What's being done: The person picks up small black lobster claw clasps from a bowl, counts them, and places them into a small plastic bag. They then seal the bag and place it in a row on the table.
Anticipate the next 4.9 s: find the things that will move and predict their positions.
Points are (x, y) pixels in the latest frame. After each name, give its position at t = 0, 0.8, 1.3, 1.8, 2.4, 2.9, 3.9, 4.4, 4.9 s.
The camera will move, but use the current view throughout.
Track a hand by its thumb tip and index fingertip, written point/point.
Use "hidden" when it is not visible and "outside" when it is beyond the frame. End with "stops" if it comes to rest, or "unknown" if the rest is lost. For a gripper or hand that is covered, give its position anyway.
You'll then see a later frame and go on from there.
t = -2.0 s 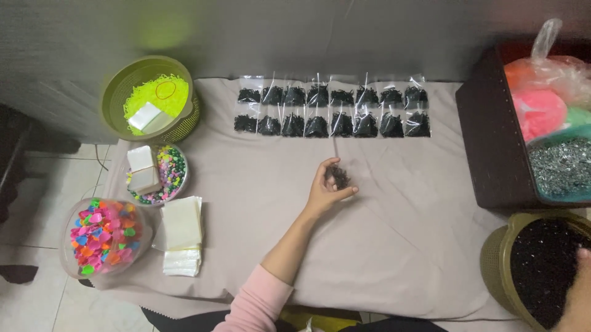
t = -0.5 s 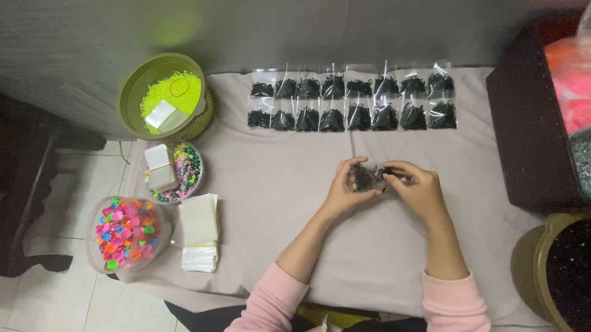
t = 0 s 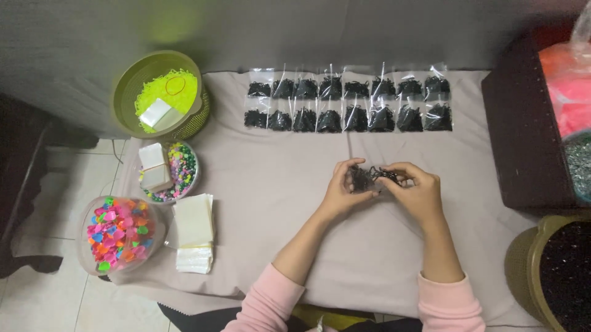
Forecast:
small clear bag of black clasps: (361, 178) (359, 176) (361, 174) (355, 165) (350, 162) (364, 170) (372, 173) stops
pinch of black clasps: (387, 174) (377, 173) (374, 170) hidden hidden hidden hidden hidden hidden
left hand: (375, 195)/(363, 162) (372, 191)/(357, 158) (377, 192)/(362, 157) (365, 183)/(348, 152) (360, 179)/(341, 148) (361, 179)/(352, 153) (364, 180)/(358, 154) stops
right hand: (381, 179)/(386, 169) (383, 169)/(376, 163) (380, 171)/(379, 165) (391, 181)/(381, 172) (377, 178)/(375, 171) (391, 164)/(391, 159) (405, 167)/(387, 175) (409, 168)/(384, 172) (411, 171)/(385, 168)

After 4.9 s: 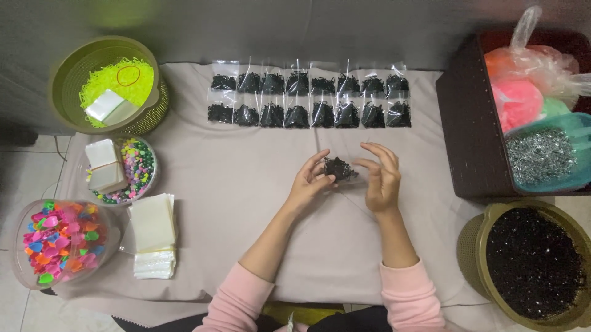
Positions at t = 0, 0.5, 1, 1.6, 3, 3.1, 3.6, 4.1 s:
right hand: (376, 167)/(352, 164) (364, 168)/(341, 164) (371, 166)/(346, 152) (369, 165)/(346, 164) (366, 165)/(343, 162) (365, 164)/(342, 158) (371, 162)/(358, 140) (362, 166)/(337, 161)

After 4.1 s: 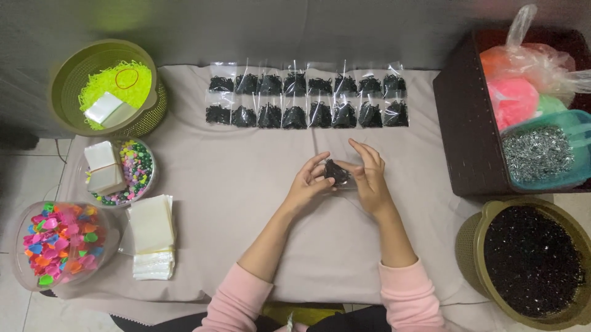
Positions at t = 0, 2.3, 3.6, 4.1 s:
small clear bag of black clasps: (337, 172) (330, 164) stops
right hand: (359, 165)/(335, 160) (395, 328)/outside (528, 243)/(538, 239) (540, 238)/(549, 236)

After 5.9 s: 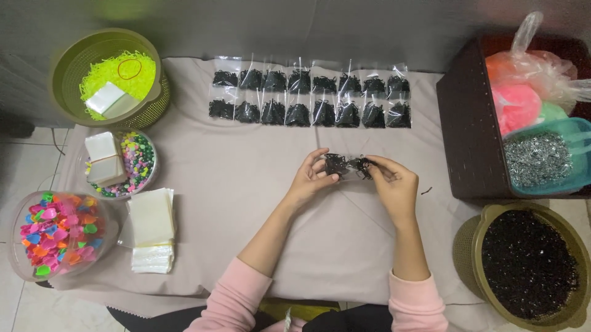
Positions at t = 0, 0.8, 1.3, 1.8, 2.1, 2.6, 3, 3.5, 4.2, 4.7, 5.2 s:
pinch of black clasps: (363, 167) (447, 190) hidden hidden hidden hidden hidden hidden hidden hidden hidden
left hand: (337, 179)/(328, 151) (334, 175)/(326, 148) (331, 174)/(324, 148) (333, 175)/(324, 148) (333, 175)/(323, 148) (333, 175)/(323, 148) (336, 175)/(328, 150) (340, 178)/(332, 152) (342, 178)/(336, 153) stops
right hand: (370, 167)/(366, 156) (450, 191)/(460, 184) (520, 249)/(533, 234) (433, 195)/(426, 183) (443, 209)/(447, 204) (489, 220)/(481, 211) (370, 158)/(359, 169) (381, 173)/(358, 174) (381, 173)/(357, 167) (373, 173)/(356, 177) (361, 180)/(349, 175)

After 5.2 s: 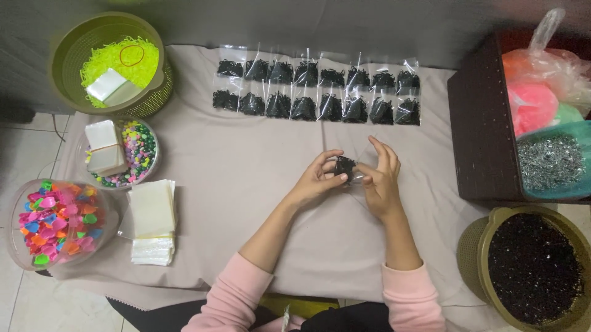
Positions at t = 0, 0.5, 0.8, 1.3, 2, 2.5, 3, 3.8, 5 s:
small clear bag of black clasps: (345, 169) (347, 167) (346, 167) (348, 167) (349, 169) (347, 168) (347, 167) (339, 168) (340, 180)
left hand: (348, 180)/(343, 152) (344, 174)/(339, 149) (346, 177)/(341, 150) (346, 176)/(340, 149) (346, 175)/(341, 150) (346, 176)/(341, 150) (345, 173)/(340, 149) (344, 178)/(337, 159) (335, 178)/(334, 173)
right hand: (365, 178)/(352, 172) (389, 173)/(360, 169) (377, 171)/(353, 167) (395, 172)/(363, 171) (386, 169)/(358, 173) (380, 175)/(355, 172) (389, 172)/(361, 167) (352, 164)/(358, 153) (345, 174)/(342, 167)

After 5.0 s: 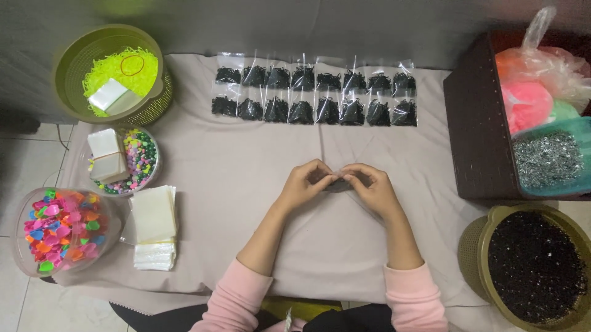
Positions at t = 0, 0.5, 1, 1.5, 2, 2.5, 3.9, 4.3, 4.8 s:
small clear bag of black clasps: (338, 183) (337, 184) (340, 183) (338, 183) (342, 175) (340, 177) (292, 148) (221, 139) (219, 137)
left hand: (333, 180)/(332, 175) (334, 180)/(327, 168) (333, 182)/(336, 172) (331, 176)/(334, 170) (334, 175)/(333, 166) (333, 173)/(331, 163) (297, 151)/(274, 131) (223, 141)/(205, 123) (231, 143)/(218, 133)
right hand: (343, 176)/(340, 169) (341, 177)/(342, 169) (348, 177)/(344, 172) (344, 178)/(344, 168) (355, 175)/(348, 176) (343, 178)/(345, 173) (359, 158)/(349, 153) (354, 160)/(344, 160) (353, 161)/(343, 163)

